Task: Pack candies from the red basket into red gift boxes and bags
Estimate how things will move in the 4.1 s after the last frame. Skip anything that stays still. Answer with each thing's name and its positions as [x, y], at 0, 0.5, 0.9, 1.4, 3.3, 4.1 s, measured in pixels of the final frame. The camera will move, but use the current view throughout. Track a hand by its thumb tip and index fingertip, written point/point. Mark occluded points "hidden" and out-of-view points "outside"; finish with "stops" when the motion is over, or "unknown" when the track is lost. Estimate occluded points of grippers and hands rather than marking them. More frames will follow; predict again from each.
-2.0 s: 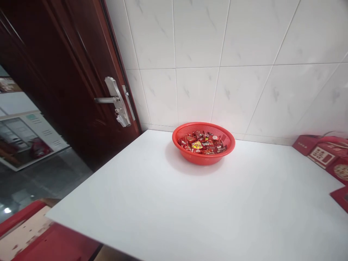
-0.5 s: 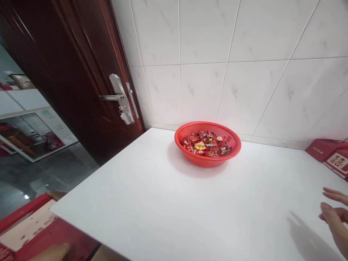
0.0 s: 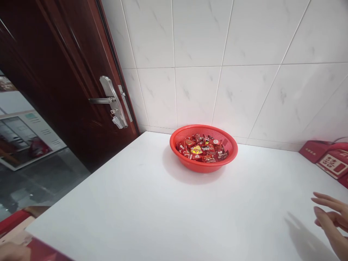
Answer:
red gift bag with cartoon wedding couple: hidden [156, 207] [205, 222] [216, 187] [209, 191] [209, 191]

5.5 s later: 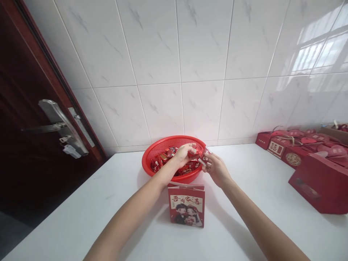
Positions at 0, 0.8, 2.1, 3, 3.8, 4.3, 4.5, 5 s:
handful of red wrapped candies: [200, 157] [203, 147] stops
left hand: [196, 152]/[198, 144] [190, 139]/[192, 138] [193, 155]/[190, 156] [183, 140]/[180, 145] [176, 154]/[173, 154] [181, 137]/[179, 144] [191, 141]/[188, 143] [191, 143]/[189, 143]
right hand: [203, 152]/[204, 155] [197, 141]/[201, 143] [199, 143]/[203, 143] [199, 144]/[201, 144] [198, 144]/[200, 144] [197, 145]/[200, 145] [196, 145]/[198, 144] [194, 146]/[197, 144]

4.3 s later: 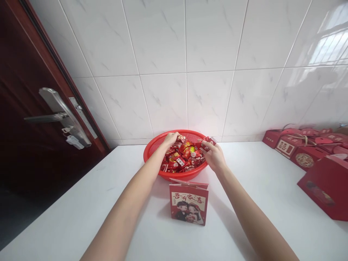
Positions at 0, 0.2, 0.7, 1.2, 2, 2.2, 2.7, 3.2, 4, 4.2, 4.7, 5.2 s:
handful of red wrapped candies: [208, 144] [207, 144] [206, 144] [201, 143] [204, 142] [204, 142] [204, 142] [201, 149] [203, 163] [199, 167] [198, 164] [195, 173]
left hand: [184, 132]/[182, 139] [195, 136]/[191, 138] [195, 138]/[192, 138] [197, 142]/[197, 140] [191, 142]/[190, 145] [193, 144]/[190, 146] [196, 147]/[190, 144] [191, 159]/[187, 146] [183, 192]/[185, 182] [185, 195]/[184, 181] [184, 194]/[176, 181] [183, 198]/[185, 177]
right hand: [202, 141]/[205, 140] [200, 141]/[202, 140] [198, 141]/[202, 140] [196, 143]/[198, 140] [199, 141]/[203, 140] [199, 141]/[203, 139] [201, 138]/[205, 137] [197, 149]/[201, 141] [201, 175]/[196, 169] [198, 178]/[194, 172] [195, 173]/[192, 170] [193, 183]/[189, 177]

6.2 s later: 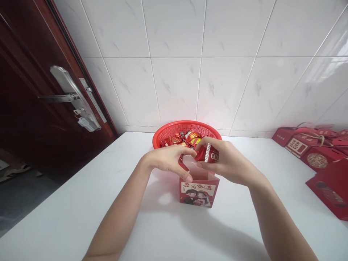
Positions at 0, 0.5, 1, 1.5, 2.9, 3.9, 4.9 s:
red gift bag with cartoon wedding couple: [199, 188] [199, 188] [199, 188] [198, 188] [204, 171] [204, 172] [337, 208]
handful of red wrapped candies: [208, 154] [202, 160] [201, 149] [200, 160] hidden hidden hidden
left hand: [194, 183]/[195, 166] [194, 183]/[193, 167] [194, 182]/[195, 166] [194, 181]/[200, 165] [194, 145]/[195, 130] [194, 146]/[198, 143] [83, 160]/[83, 169]
right hand: [200, 162]/[197, 156] [198, 171]/[192, 164] [196, 157]/[203, 155] [204, 163]/[198, 167] [211, 151]/[210, 148] [211, 140]/[212, 147] unknown

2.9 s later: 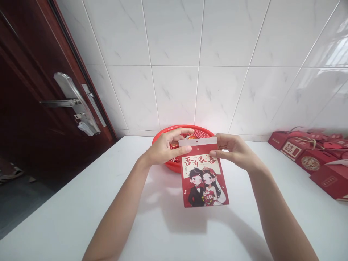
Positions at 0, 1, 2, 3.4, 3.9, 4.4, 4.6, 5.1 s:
red gift bag with cartoon wedding couple: [203, 174] [203, 174] [331, 208] stops
red floral gift bag with gold characters: hidden hidden hidden hidden hidden [109, 179] [165, 184] [188, 195]
left hand: [193, 149]/[194, 134] [193, 150]/[196, 146] [86, 163]/[84, 173] unknown
right hand: [209, 154]/[208, 151] [209, 144]/[210, 150] unknown

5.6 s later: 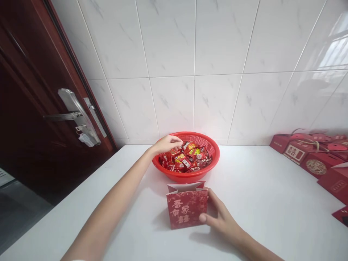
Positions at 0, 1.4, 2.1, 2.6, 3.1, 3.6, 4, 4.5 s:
small bunch of red wrapped candies: hidden hidden hidden [183, 149] [185, 144] [186, 146] [190, 147] [193, 146]
left hand: [185, 144]/[183, 147] [185, 151]/[183, 154] [186, 161]/[187, 156] [185, 154]/[186, 151] [186, 147]/[190, 146] [189, 147]/[195, 146] [190, 151]/[197, 141] [196, 149]/[194, 151]
right hand: [201, 213]/[196, 189] [207, 194]/[198, 192] [207, 194]/[197, 192] [207, 194]/[198, 192] [212, 172]/[207, 171] unknown

